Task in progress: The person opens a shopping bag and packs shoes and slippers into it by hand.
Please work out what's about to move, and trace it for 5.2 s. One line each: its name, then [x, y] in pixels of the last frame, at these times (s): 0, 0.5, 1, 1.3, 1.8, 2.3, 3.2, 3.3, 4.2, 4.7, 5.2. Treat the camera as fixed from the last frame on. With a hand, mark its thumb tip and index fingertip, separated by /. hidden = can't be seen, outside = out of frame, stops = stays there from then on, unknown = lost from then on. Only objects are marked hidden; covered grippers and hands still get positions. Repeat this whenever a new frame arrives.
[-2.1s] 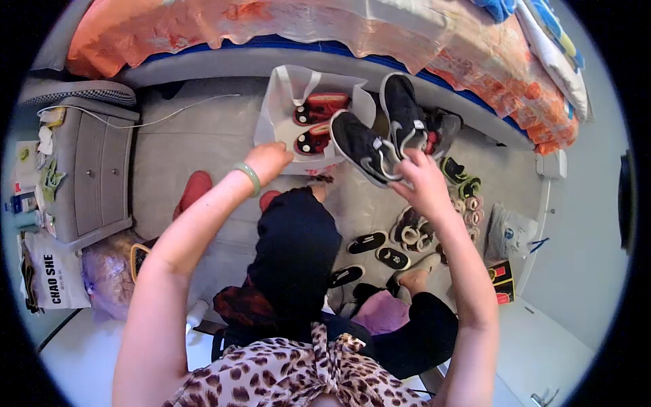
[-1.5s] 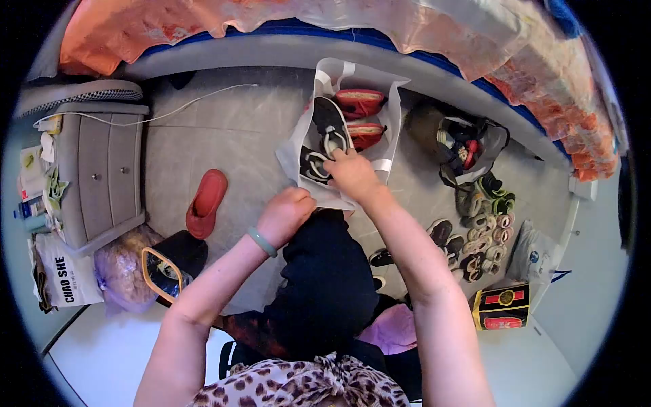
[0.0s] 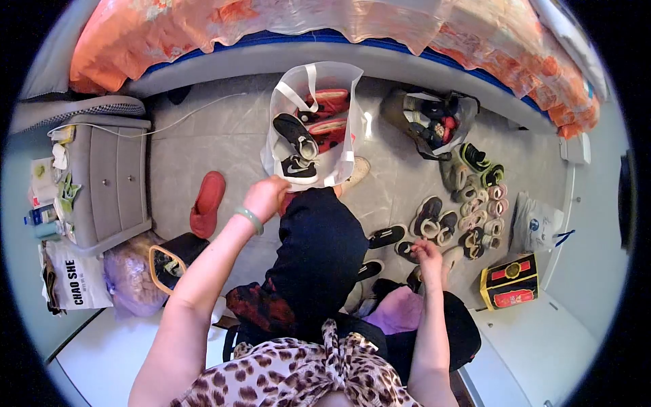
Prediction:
translucent white shopping bag: [313, 126] [315, 124] [316, 122] [322, 124] [327, 127] [332, 125] [323, 138] [325, 106] stops
pair of black Nike sneakers: [296, 148] [296, 138] [301, 148] [296, 147] [296, 145] [298, 144] [280, 153] [277, 144] hidden hidden hidden
black slip-on shoe with white stripes: [368, 270] [368, 270] [368, 270] [368, 270] [368, 270] [368, 270] [368, 270] [368, 270] [368, 270] [359, 270] [365, 248]
left hand: [285, 188]/[287, 185] [310, 164]/[307, 159] [313, 160]/[306, 160] [316, 165]/[315, 158] [305, 166]/[303, 159] [306, 171]/[305, 164] [280, 167]/[278, 165] [275, 160]/[274, 158] [490, 192]/[487, 184] stops
right hand: [418, 246]/[416, 242] [405, 264]/[402, 260] [394, 266]/[393, 263] [393, 271]/[392, 267] [393, 280]/[391, 277] [390, 284]/[388, 281] [389, 284]/[387, 281] [390, 287]/[388, 283] [378, 233]/[387, 241] [367, 270]/[371, 272] [372, 242]/[376, 241]

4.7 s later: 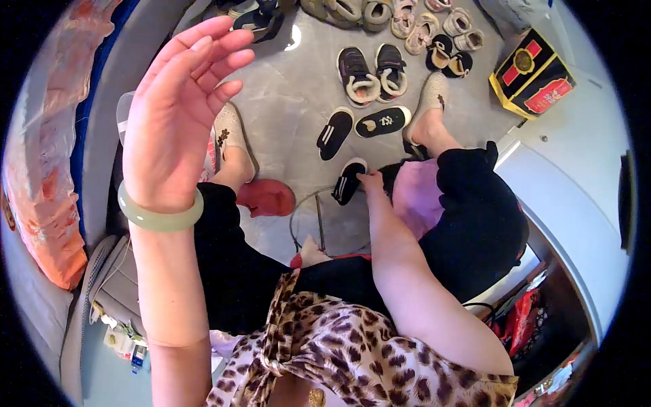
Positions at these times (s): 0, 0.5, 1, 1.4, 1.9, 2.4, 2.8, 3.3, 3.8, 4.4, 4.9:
black slip-on shoe with white stripes: [349, 181] [313, 172] [331, 135] [336, 127] [334, 129] [339, 140] [312, 180] [262, 325] [322, 365] [308, 364] [324, 344]
black slip-on shoe with white stripes: [335, 133] [335, 133] [335, 133] [311, 118] [314, 122] [329, 139] [304, 164] [260, 260] [300, 288] [300, 288] [307, 271]
left hand: [197, 42]/[228, 23] [195, 34]/[225, 15] [159, 42]/[190, 19] [132, 58]/[160, 30] [113, 65]/[144, 32] [77, 81]/[95, 51] [88, 140]/[100, 111] [224, 265]/[241, 261] [262, 294]/[294, 297] [266, 297]/[293, 302] [266, 292]/[304, 294]
right hand: [358, 173]/[366, 170] [319, 156]/[325, 151] [338, 119]/[341, 116] [302, 147]/[300, 125] [310, 151]/[311, 146] [339, 168]/[342, 163] [339, 211]/[337, 206] [320, 357]/[311, 363] [363, 378]/[357, 387] [352, 378]/[354, 382] [343, 357]/[353, 347]

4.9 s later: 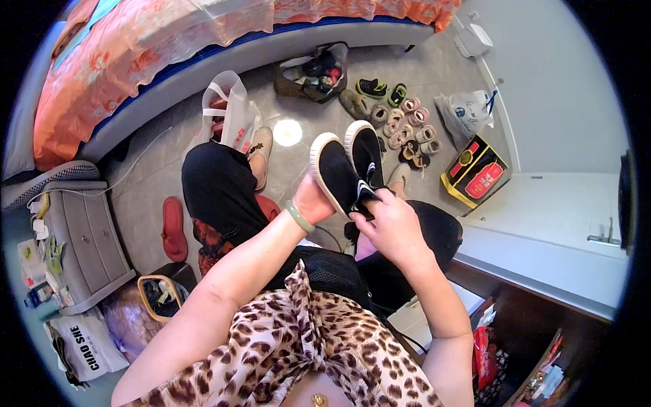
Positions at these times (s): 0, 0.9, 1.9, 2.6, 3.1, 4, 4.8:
translucent white shopping bag: [228, 112] [228, 112] [212, 134] [214, 122] [225, 122] [260, 90] [260, 90]
black slip-on shoe with white stripes: [366, 158] [335, 173] [223, 124] [239, 142] [251, 133] hidden hidden
black slip-on shoe with white stripes: [337, 175] [355, 155] [220, 135] [236, 147] [243, 135] hidden hidden
left hand: [325, 156]/[350, 154] [185, 110]/[197, 99] [238, 152]/[243, 147] [242, 144]/[243, 141] [248, 151]/[251, 147] [353, 53]/[356, 53] [338, 39]/[342, 40]
right hand: [359, 217]/[367, 208] [377, 169]/[367, 165] [232, 120]/[233, 122] [238, 142]/[240, 140] [255, 141]/[252, 138] [370, 157]/[371, 151] [378, 108]/[379, 113]

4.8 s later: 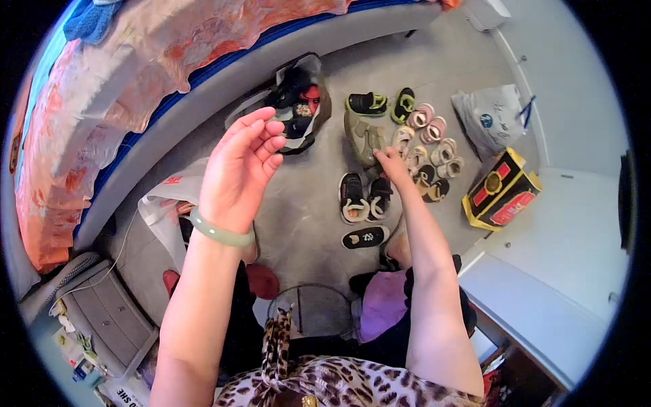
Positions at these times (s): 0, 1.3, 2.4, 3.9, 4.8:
pair of olive velcro boots: [365, 139] [461, 293] [396, 243] [370, 214] [365, 206]
left hand: [257, 123]/[270, 112] [314, 152]/[364, 153] [332, 157]/[367, 170] stops
right hand: [375, 152]/[378, 153] [373, 267]/[384, 253] [375, 252]/[390, 247] [375, 245]/[391, 242] [381, 243]/[392, 247]

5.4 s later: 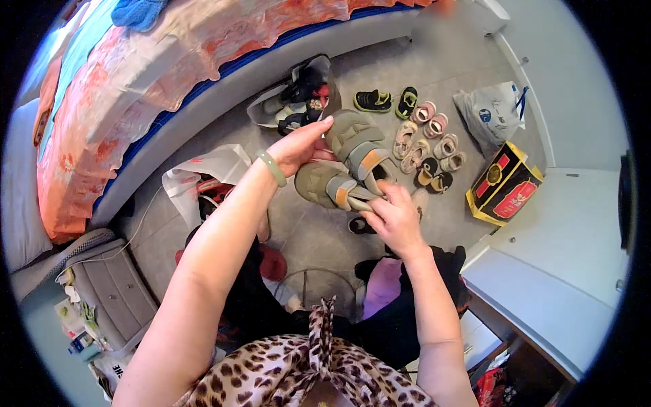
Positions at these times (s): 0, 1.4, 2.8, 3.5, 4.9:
pair of olive velcro boots: [346, 165] [303, 202] stops
pair of black fleece-lined sneakers: hidden [370, 182] [362, 160] stops
black canvas shoe with white laces: [362, 226] [362, 226] [362, 226] [372, 220] [314, 224]
purple plastic bag: [384, 285] [384, 285] [394, 299] stops
left hand: [330, 119]/[345, 132] [328, 124]/[331, 119] [346, 131]/[346, 126] [284, 88]/[293, 86] [312, 143]/[322, 144]
right hand: [368, 214]/[377, 206] [367, 194]/[382, 188] [385, 291]/[388, 286] [346, 228]/[359, 222] [327, 252]/[338, 246]

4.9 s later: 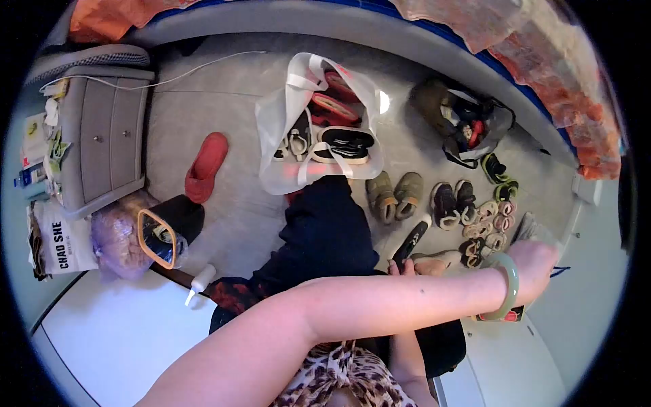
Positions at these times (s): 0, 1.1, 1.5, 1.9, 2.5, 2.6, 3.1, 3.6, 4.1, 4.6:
translucent white shopping bag: [319, 124] [319, 124] [319, 124] [320, 121] [322, 108] [323, 108] [318, 120] stops
black canvas shoe with white laces: [411, 240] [423, 151] [415, 143] stops
left hand: [543, 267]/[542, 270] [511, 298]/[515, 290] [530, 253]/[531, 238] [291, 141]/[266, 115] [245, 93]/[244, 100] [246, 91]/[245, 101] [248, 119]/[243, 112] [246, 114]/[246, 119] stops
right hand: [390, 263]/[400, 263] [412, 178]/[413, 171] [407, 219]/[410, 211] [376, 162]/[391, 149] [391, 136]/[391, 145] [392, 137]/[391, 145] [393, 149]/[390, 149] [420, 209]/[418, 208] [408, 209]/[406, 206] [405, 214]/[403, 212]

